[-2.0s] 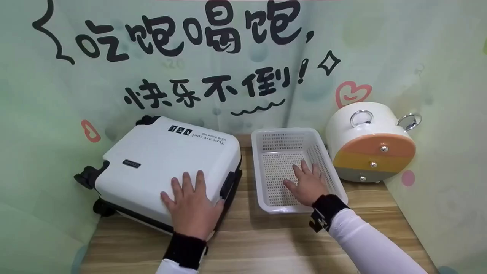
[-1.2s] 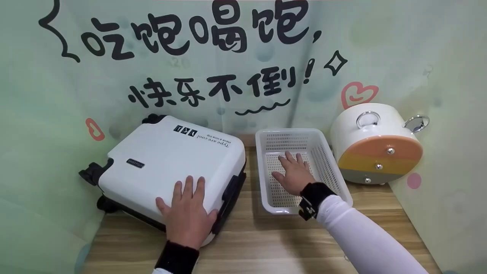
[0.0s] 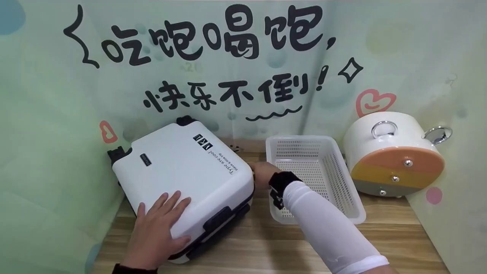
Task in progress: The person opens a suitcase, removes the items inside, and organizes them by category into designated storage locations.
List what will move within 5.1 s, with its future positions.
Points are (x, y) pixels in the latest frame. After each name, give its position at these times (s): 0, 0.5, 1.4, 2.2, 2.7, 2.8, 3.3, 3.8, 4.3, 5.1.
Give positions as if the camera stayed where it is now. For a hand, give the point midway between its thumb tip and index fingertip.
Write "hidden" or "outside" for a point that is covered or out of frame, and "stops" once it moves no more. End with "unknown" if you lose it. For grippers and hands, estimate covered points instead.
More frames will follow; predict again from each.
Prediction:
left hand: (188, 212) (217, 196) (218, 193) (218, 191) (213, 195) (203, 197) (180, 208) (181, 207) (189, 206) (187, 212)
right hand: (248, 171) (245, 175) (250, 170) (258, 185) (260, 187) (262, 187) (261, 189) (261, 193) (255, 199) (259, 196)

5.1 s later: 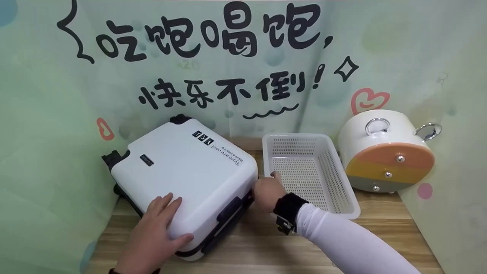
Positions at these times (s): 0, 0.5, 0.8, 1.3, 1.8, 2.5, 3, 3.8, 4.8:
left hand: (186, 210) (192, 205) (194, 203) (205, 201) (192, 203) (204, 201) (189, 192) (195, 191) (181, 187)

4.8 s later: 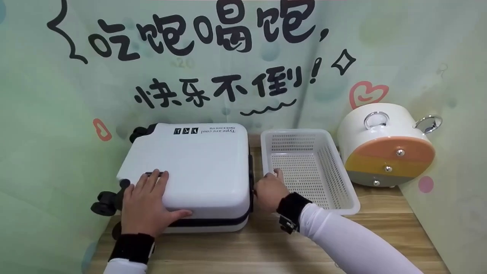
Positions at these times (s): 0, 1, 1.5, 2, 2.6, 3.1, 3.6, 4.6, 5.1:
left hand: (178, 187) (184, 185) (167, 186) (166, 188) (173, 189) (175, 192) (179, 194) (193, 203) (165, 206)
right hand: (259, 193) (264, 195) (263, 194) (263, 195) (260, 197) (253, 200) (248, 199) (248, 194) (250, 194)

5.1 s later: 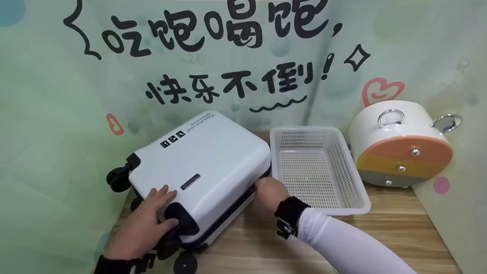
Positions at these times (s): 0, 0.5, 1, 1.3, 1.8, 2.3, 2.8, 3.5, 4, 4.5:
left hand: (174, 200) (177, 200) (188, 200) (195, 202) (200, 195) (203, 197) (208, 196) (200, 204) (207, 198) (199, 196)

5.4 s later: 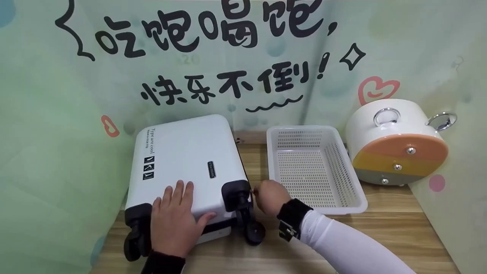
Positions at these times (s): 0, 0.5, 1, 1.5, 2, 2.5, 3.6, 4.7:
left hand: (200, 193) (188, 194) (189, 193) (191, 191) (194, 189) (179, 194) (180, 191) (181, 197)
right hand: (258, 192) (258, 192) (262, 195) (265, 200) (268, 198) (267, 198) (260, 196) (253, 190)

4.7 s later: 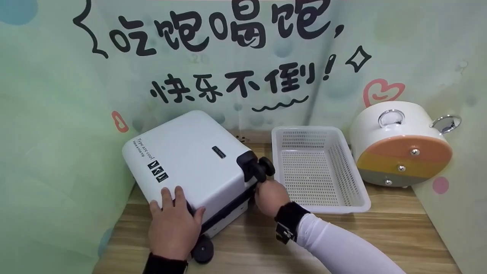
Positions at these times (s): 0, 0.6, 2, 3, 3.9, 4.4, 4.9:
small white wheeled suitcase: (190, 172) (190, 171) (190, 170) (185, 174) (183, 175) stops
left hand: (188, 192) (175, 202) (184, 201) (200, 203) (201, 204) (204, 202) (196, 200)

